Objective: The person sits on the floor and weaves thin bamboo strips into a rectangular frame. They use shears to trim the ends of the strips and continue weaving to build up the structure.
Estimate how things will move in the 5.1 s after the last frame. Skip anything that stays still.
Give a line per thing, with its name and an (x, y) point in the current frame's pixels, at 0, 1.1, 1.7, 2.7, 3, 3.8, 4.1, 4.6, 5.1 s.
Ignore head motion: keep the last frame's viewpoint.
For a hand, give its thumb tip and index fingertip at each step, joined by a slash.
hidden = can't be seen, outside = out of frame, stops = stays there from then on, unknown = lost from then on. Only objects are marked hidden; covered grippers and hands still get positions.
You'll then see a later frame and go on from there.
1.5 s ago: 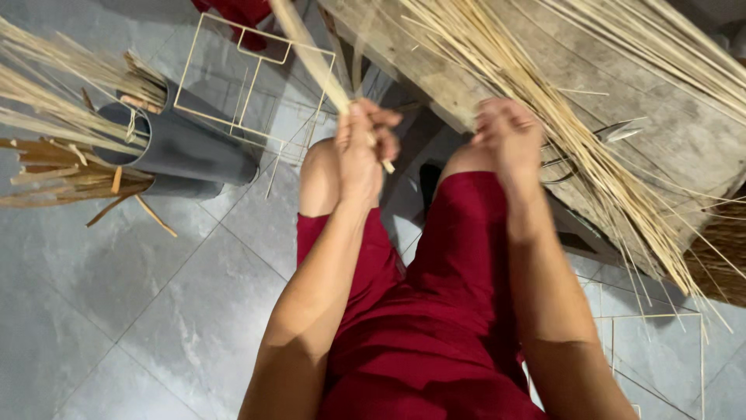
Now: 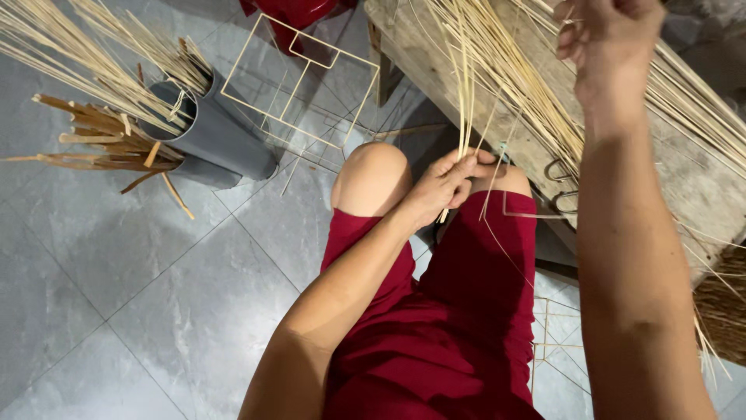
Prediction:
small bunch of bamboo strips: (465, 105) (418, 92) (434, 108) (468, 115) (467, 120) (464, 143) (466, 140) (448, 116) (440, 117)
thin bamboo strip: (495, 175) (440, 131) (458, 126) (499, 98) (535, 106) (494, 150) (496, 150) (470, 168) (461, 168)
left hand: (469, 156)/(486, 162) (439, 150)/(449, 148) (455, 162)/(462, 160) (481, 160)/(502, 159) (485, 177)/(505, 176) (475, 182)/(490, 195) (475, 186)/(486, 198) (462, 155)/(473, 154) (461, 155)/(465, 155)
right hand: outside (663, 87)/(662, 88) (462, 126)/(453, 122) (682, 17)/(667, 21) outside/(615, 4) (497, 134)/(492, 132) (504, 133)/(497, 122) (474, 185)/(467, 183) (594, 186)/(585, 187)

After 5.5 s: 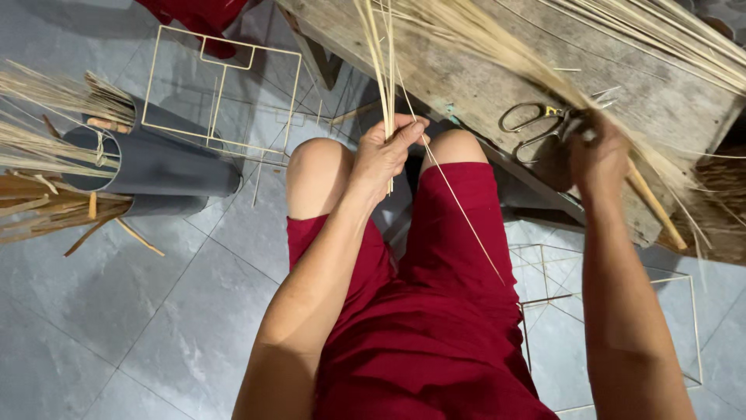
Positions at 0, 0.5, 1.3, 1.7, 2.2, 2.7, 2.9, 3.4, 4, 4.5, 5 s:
small bunch of bamboo strips: (386, 93) (389, 88) (397, 92) (394, 93) (392, 90) (392, 92) (392, 93) (395, 92) (398, 92) (398, 95) (400, 88)
metal shears: (557, 120) (546, 126) (514, 260) (420, 223) (421, 196) (537, 152) stops
large bundle of yellowish bamboo strips: (554, 84) (507, 87) stops
thin bamboo strip: (424, 142) (426, 136) (440, 131) (436, 128) (426, 119) (415, 106) (416, 99) (436, 64) (427, 74) (428, 74) hidden
left hand: (420, 126)/(424, 124) (422, 124)/(424, 123) (432, 120)/(433, 116) (433, 124)/(431, 119) (432, 123)/(430, 120) (431, 131)/(431, 129) (432, 134)/(433, 133) (432, 136)/(431, 129) (413, 121)/(435, 120) (413, 124)/(436, 123) (412, 129)/(424, 131)
right hand: (582, 133)/(590, 116) (523, 143)/(535, 141) (537, 275)/(516, 235) (452, 207)/(430, 196) (455, 183)/(438, 179) (549, 166)/(559, 134) (541, 151)/(553, 129) (436, 122)/(436, 121) (416, 158)/(416, 148) (414, 159)/(413, 155) (446, 159)/(444, 146)

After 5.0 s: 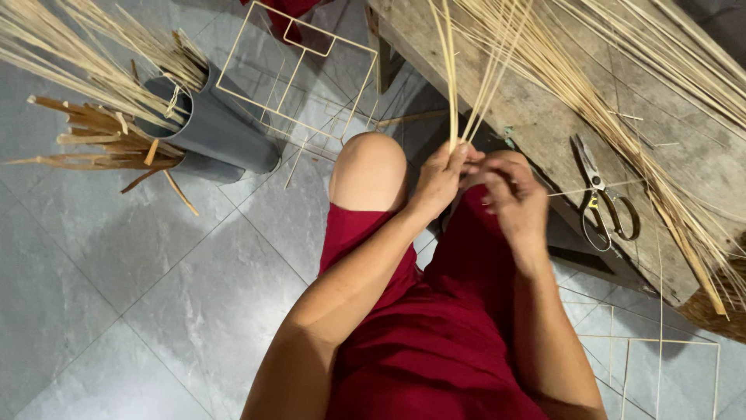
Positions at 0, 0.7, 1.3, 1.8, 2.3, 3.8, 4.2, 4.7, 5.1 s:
small bunch of bamboo strips: (459, 105) (397, 101) (426, 105) (473, 133) (441, 111) (389, 95) (407, 94) (400, 94) (424, 102)
thin bamboo strip: hidden hidden hidden (506, 181) (468, 201) hidden hidden hidden hidden
left hand: (462, 145)/(472, 149) (412, 126)/(428, 136) (439, 137)/(454, 149) (493, 174)/(510, 171) (462, 132)/(474, 132) (407, 121)/(426, 134) (422, 125)/(441, 139) (420, 123)/(441, 133) (439, 131)/(458, 141)
right hand: (491, 179)/(491, 167) (634, 152)/(636, 144) (645, 94)/(636, 96) outside/(585, 7) (469, 249)/(461, 250) (604, 119)/(606, 115) (633, 99)/(630, 97) (669, 87)/(668, 86) (504, 186)/(502, 176)

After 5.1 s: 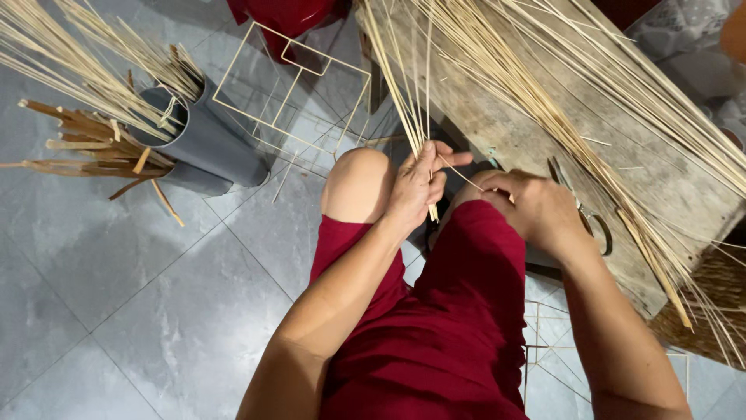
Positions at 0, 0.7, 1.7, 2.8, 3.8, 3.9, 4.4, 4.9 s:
small bunch of bamboo strips: (411, 117) (353, 101) (434, 115) (433, 135) (379, 117) (362, 118) (355, 111) (359, 112)
large bundle of yellowish bamboo strips: (559, 128) (559, 128) (559, 128) (559, 128) (447, 89) (489, 97) (507, 127) (507, 127)
thin bamboo strip: (466, 178) (480, 152) (498, 89) (468, 137) hidden hidden hidden hidden
left hand: (426, 144)/(444, 155) (375, 116)/(394, 121) (449, 153)/(462, 165) (438, 149)/(457, 165) (400, 134)/(419, 129) (381, 133)/(397, 118) (378, 136)/(394, 131) (378, 137)/(396, 134)
right hand: (488, 198)/(486, 189) (658, 231)/(656, 228) (491, 95)/(485, 99) (488, 72)/(483, 80) (502, 85)/(496, 74) (526, 101)/(519, 94) (553, 119)/(555, 114) (576, 104)/(578, 105)

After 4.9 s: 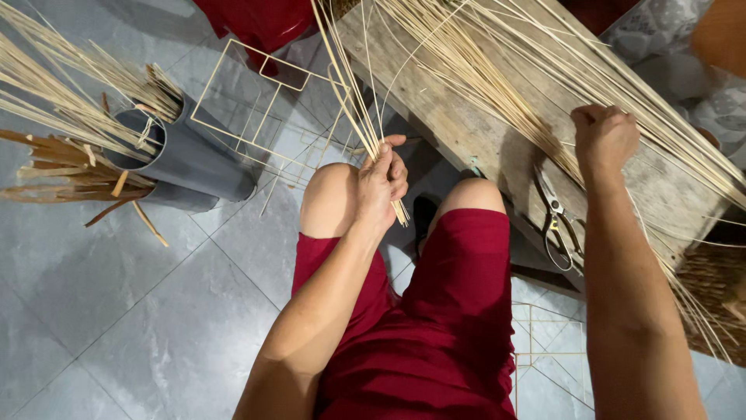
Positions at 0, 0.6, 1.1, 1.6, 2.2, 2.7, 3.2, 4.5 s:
small bunch of bamboo strips: (365, 119) (429, 135) (418, 132) (417, 133) (435, 146) (440, 149) (394, 123) (394, 116)
thin bamboo strip: hidden hidden hidden hidden (491, 161) (466, 149) hidden hidden
left hand: (384, 144)/(401, 142) (438, 165)/(452, 175) (432, 161)/(446, 167) (430, 161)/(443, 166) (444, 165)/(461, 174) (447, 166)/(463, 175) (402, 141)/(420, 152) (406, 143)/(422, 150)
right hand: (577, 113)/(579, 113) (554, 75)/(561, 53) (520, 118)/(523, 110) (526, 191)/(537, 189) (554, 46)/(551, 59) (506, 53)/(502, 67) (535, 110)/(533, 106) (595, 122)/(587, 121)

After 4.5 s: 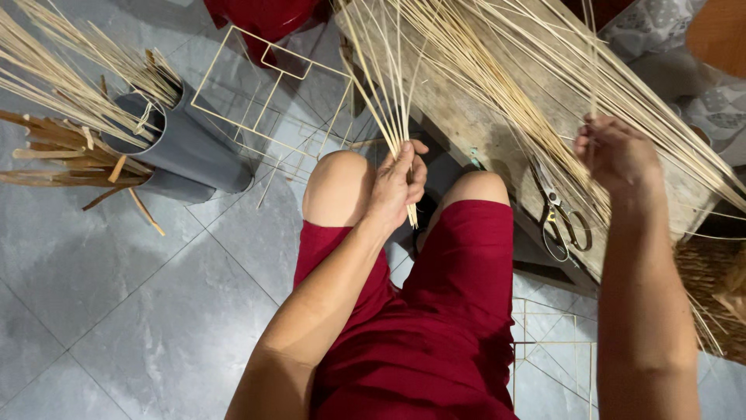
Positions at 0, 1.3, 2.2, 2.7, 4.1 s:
small bunch of bamboo strips: (393, 117) (414, 132) (424, 142) (431, 153) (405, 138)
thin bamboo strip: (593, 93) (590, 143) (468, 144) (466, 137) hidden
left hand: (405, 144)/(422, 151) (422, 153)/(437, 162) (434, 163)/(446, 174) (439, 169)/(450, 183) (415, 157)/(429, 167)
right hand: (596, 122)/(587, 121) (613, 82)/(603, 86) (454, 150)/(447, 147) (479, 95)/(469, 98) (550, 115)/(545, 117)

